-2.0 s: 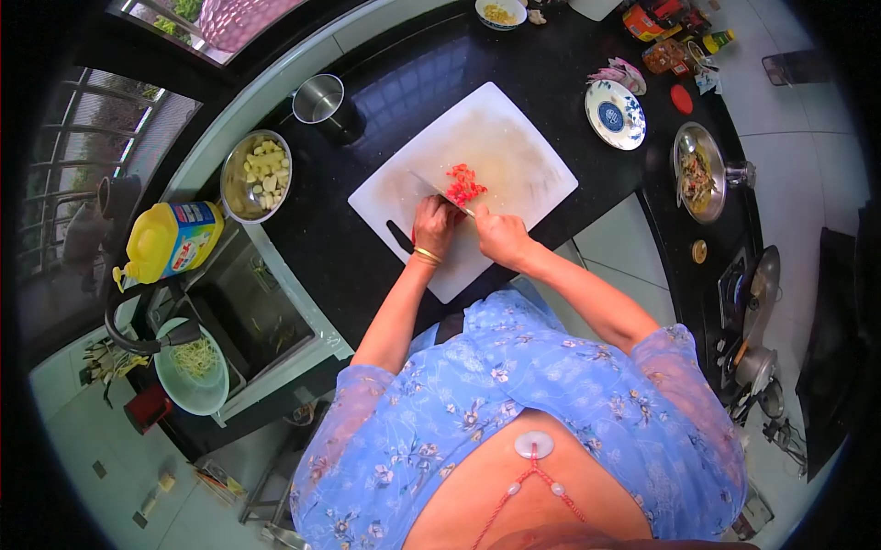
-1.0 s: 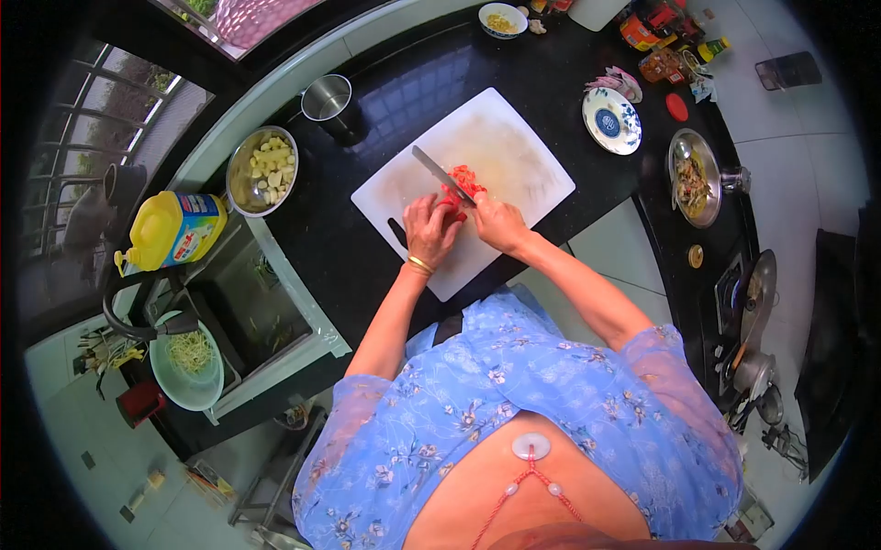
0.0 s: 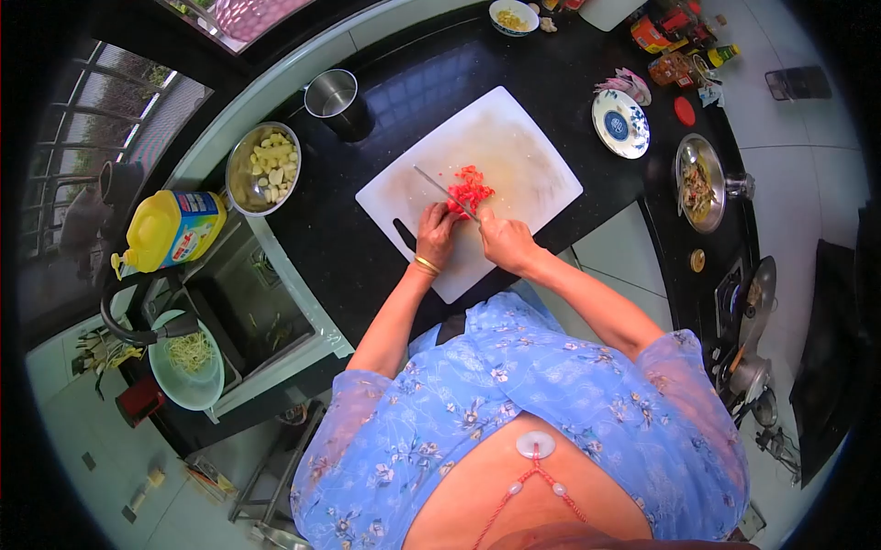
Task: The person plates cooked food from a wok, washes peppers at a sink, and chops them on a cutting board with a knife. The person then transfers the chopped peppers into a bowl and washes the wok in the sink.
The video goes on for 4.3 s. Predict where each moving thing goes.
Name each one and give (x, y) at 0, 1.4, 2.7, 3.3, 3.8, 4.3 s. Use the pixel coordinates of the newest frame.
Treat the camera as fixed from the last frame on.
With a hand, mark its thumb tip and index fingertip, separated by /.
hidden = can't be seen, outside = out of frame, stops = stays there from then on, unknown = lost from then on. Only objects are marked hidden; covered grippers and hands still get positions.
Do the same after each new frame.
right hand: (486, 229)/(489, 223) (487, 232)/(493, 227) (477, 240)/(477, 230) (485, 225)/(493, 219) (472, 215)/(478, 210) (465, 216)/(473, 209)

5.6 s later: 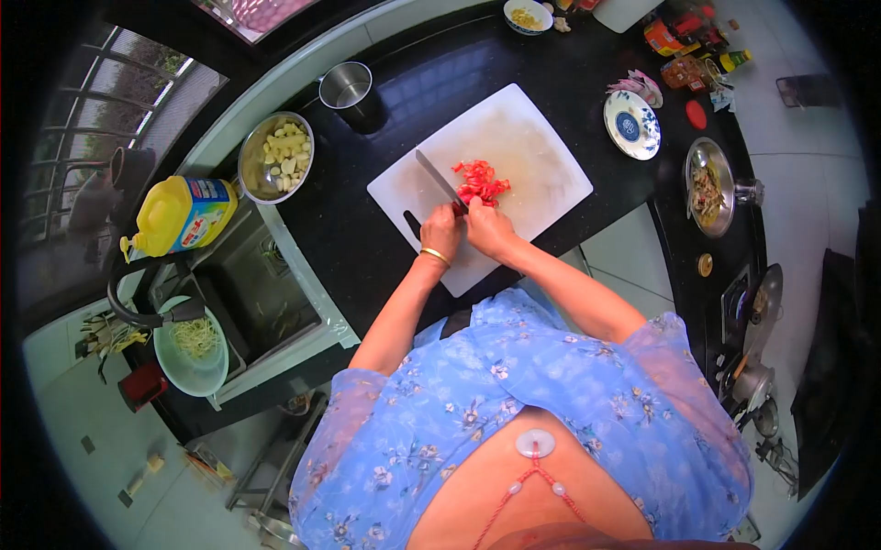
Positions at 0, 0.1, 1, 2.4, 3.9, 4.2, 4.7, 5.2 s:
cleaver with black handle: (442, 183) (445, 180) (443, 181) (439, 215) (480, 196) (471, 196) (454, 188) (457, 189)
garlic cloves: hidden hidden hidden (286, 171) (456, 207) stops
left hand: (461, 217)/(454, 212) (457, 218)/(452, 211) (458, 218)/(452, 211) (292, 174)/(282, 165) (460, 216)/(447, 205) (460, 214)/(448, 203) stops
right hand: (471, 217)/(479, 212) (472, 214)/(480, 208) (468, 217)/(477, 210) (474, 244)/(481, 236) (502, 236)/(511, 230) (496, 236)/(504, 228) (491, 232)/(493, 221) (492, 230)/(493, 219)

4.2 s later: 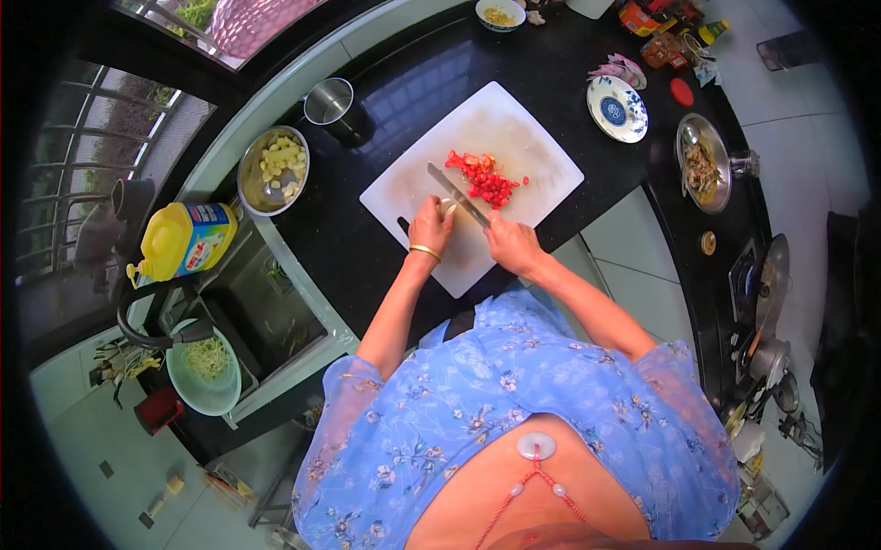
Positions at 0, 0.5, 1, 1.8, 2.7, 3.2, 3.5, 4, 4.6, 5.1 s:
cleaver with black handle: (458, 195) (442, 189) (445, 190) (443, 198) (437, 191) (433, 198) (443, 184) (448, 186) (442, 195) (458, 175)
left hand: (451, 215)/(438, 205) (449, 210)/(441, 206) (449, 209)/(443, 205) (449, 207)/(442, 206) (441, 215)/(439, 214) (441, 214)/(440, 214) (445, 210)/(441, 208) (446, 210)/(440, 203) (446, 205)/(441, 203) (453, 208)/(444, 188)
right hand: (487, 232)/(495, 223) (483, 229)/(483, 218) (484, 227)/(484, 216) (478, 230)/(484, 226) (468, 224)/(472, 217) (473, 234)/(474, 225) (489, 217)/(489, 209) (487, 218)/(490, 211) (486, 230)/(485, 218) (482, 209)/(491, 205)

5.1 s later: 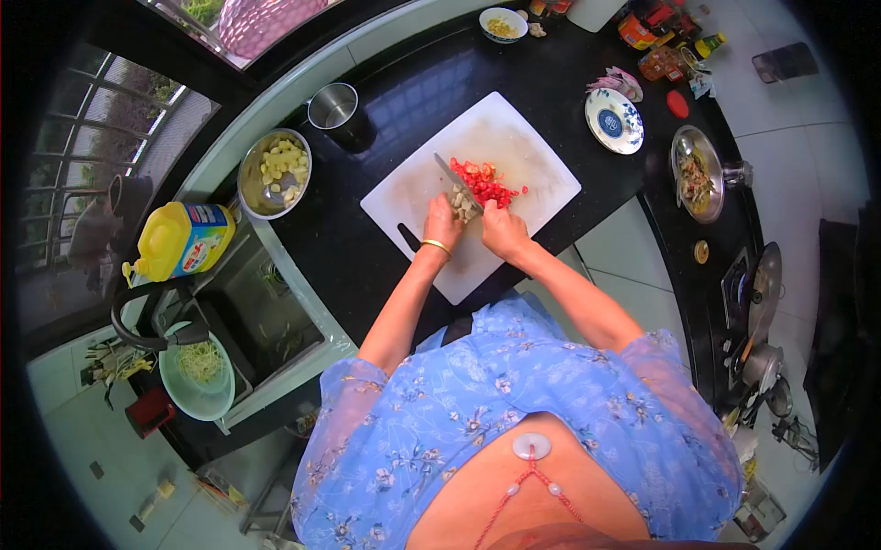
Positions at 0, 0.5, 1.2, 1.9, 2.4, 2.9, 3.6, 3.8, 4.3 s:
cleaver with black handle: (460, 183) (456, 185) (450, 194) (465, 183) (460, 188) (453, 199) (449, 231) (452, 224) (557, 211)
left hand: (454, 216)/(446, 195) (460, 222)/(455, 206) (455, 218)/(450, 206) (463, 220)/(455, 208) (460, 221)/(454, 206) (445, 228)/(444, 212) (400, 254)/(391, 238) (408, 249)/(399, 234) (480, 177)/(468, 147)
right hand: (483, 217)/(492, 213) (486, 223)/(491, 218) (482, 229)/(487, 224) (492, 223)/(499, 220) (489, 223)/(496, 219) (484, 231)/(490, 226) (475, 274)/(476, 241) (483, 269)/(481, 247) (554, 244)/(556, 247)

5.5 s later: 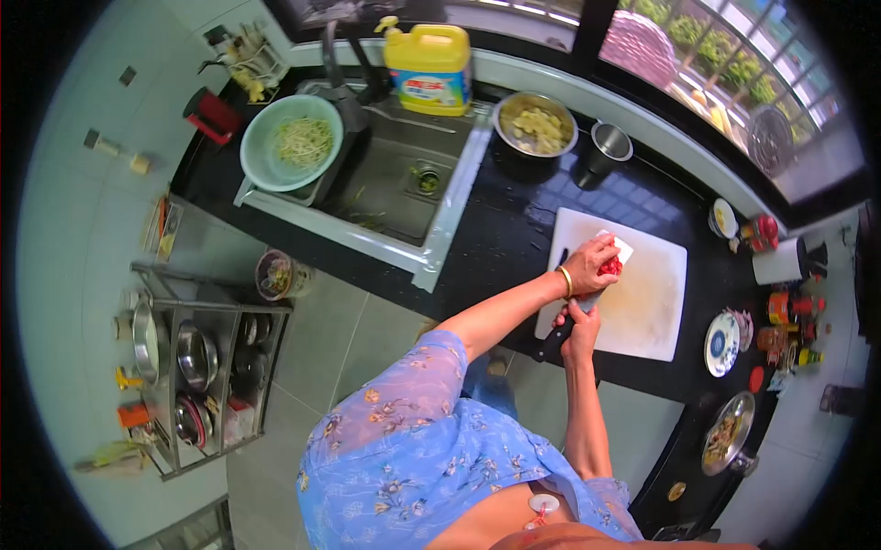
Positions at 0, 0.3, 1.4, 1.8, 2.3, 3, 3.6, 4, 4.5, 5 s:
cleaver with black handle: (606, 264) (450, 201) (289, 159) (510, 210) (600, 293) (626, 320) stops
chopped red chili peppers: (610, 265) (467, 194) (307, 144) (308, 143) (308, 143) (308, 143) (308, 143) (308, 143) (308, 143) hidden
left hand: (611, 279)/(615, 250) (464, 206)/(458, 175) (292, 124)/(293, 121) (296, 142)/(298, 127) (456, 212)/(459, 196) (678, 448)/(682, 450) (673, 467)/(676, 467) (668, 464)/(669, 462) (704, 365)/(700, 365) (696, 339)/(693, 334)
right hand: (570, 298)/(575, 300) (430, 243)/(436, 242) (295, 177)/(298, 180) (472, 256)/(499, 241) (567, 323)/(573, 311) outside outside outside outside outside

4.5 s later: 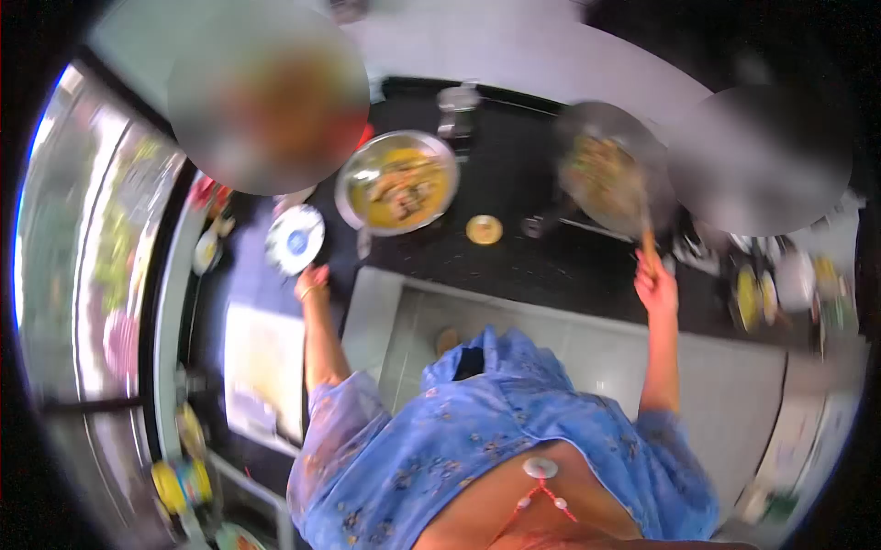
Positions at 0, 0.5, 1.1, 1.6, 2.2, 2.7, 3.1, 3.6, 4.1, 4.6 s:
blue and white patterned plate: (295, 239) (282, 245) (356, 186) (537, 145) (597, 151) (595, 144) (579, 136) (540, 121) (557, 139) (590, 146)
metal spatula with wooden handle: (646, 231) (689, 227) (659, 215) (678, 235) (674, 204) (690, 192) (686, 207) (634, 206) (670, 213) (680, 179)
stir-fried meat and green peppers: (603, 176) (603, 176) (610, 168) (618, 176) (622, 144) (594, 154) (574, 146) (525, 130) (545, 146) (585, 153)
left hand: (310, 264)/(314, 265) (297, 271)/(295, 274) (337, 227)/(335, 221) (501, 161)/(502, 154) (574, 149)/(573, 150) (567, 149)/(565, 142) (548, 140)/(557, 139) (503, 131)/(507, 127) (523, 137)/(522, 132) (562, 148)/(559, 141)
right hand: (658, 257)/(641, 253) (719, 265)/(718, 244) (667, 242)/(671, 227) (689, 269)/(692, 258) (693, 256)/(700, 239) (712, 260)/(716, 226) (721, 225)/(724, 220) (649, 242)/(654, 242) (684, 260)/(691, 253) (705, 254)/(714, 238)

